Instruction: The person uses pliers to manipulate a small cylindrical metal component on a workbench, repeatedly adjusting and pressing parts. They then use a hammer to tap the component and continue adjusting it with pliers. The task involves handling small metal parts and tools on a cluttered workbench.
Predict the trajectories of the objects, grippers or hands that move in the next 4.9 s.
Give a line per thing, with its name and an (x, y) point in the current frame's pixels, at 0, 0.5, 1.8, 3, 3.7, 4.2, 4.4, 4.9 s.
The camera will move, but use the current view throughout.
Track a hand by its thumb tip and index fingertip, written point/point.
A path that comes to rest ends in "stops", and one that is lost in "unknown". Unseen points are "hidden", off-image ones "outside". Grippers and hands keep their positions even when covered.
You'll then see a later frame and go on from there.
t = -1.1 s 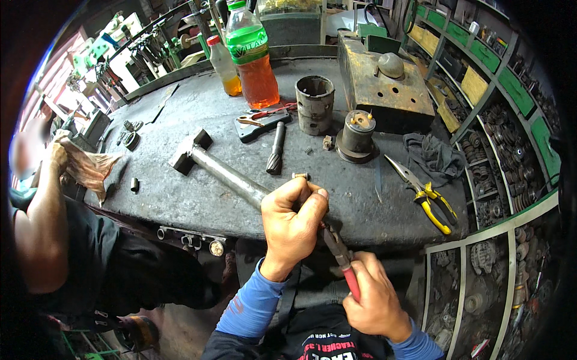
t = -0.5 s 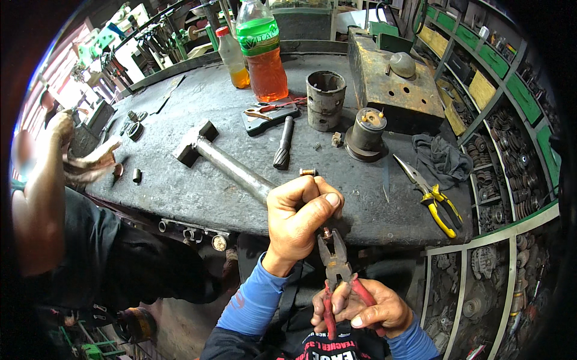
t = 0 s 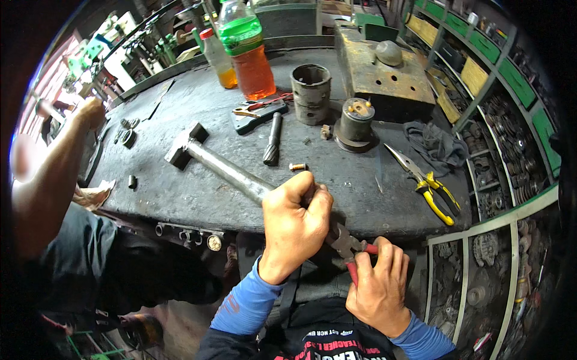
red-handled combination pliers: (353, 251) (338, 265) (337, 266) (339, 268) (396, 237) (384, 199) (386, 199) (389, 198)
dark round solenoid cap: (316, 208) (315, 209) hidden hidden (303, 198) (298, 221) (307, 220) (307, 219)
copper terminal bolt: (318, 224) (317, 222) (321, 225) (321, 225) (309, 211) (307, 221) (315, 215) (329, 219)
left hand: (322, 188)/(310, 207) (321, 185)/(299, 206) (325, 189)/(304, 209) (324, 187)/(305, 208) (304, 174)/(296, 193) (268, 188)/(298, 196) (276, 189)/(308, 197) (311, 201)/(313, 209)
right hand: (359, 277)/(363, 257) (356, 316)/(322, 289) (358, 320)/(326, 295) (359, 318)/(331, 299) (402, 266)/(404, 246) (401, 227)/(403, 200) (391, 223)/(397, 203) (329, 229)/(333, 214)

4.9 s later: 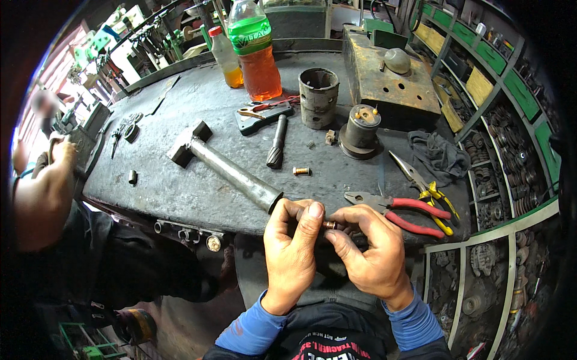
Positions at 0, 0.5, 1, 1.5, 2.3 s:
dark round solenoid cap: (308, 225) (313, 231) (320, 241) (321, 254) (282, 202)
copper terminal bolt: (330, 225) (333, 234) (337, 246) hidden hidden
left hand: (313, 206)/(314, 215) (303, 216)/(311, 222) (306, 222)/(309, 228) (302, 221)/(327, 232) (269, 170)/(293, 182)
right hand: (330, 235)/(335, 221) (350, 236)/(348, 225) (350, 250)/(348, 232) (332, 237)/(332, 225) (312, 186)/(312, 168)

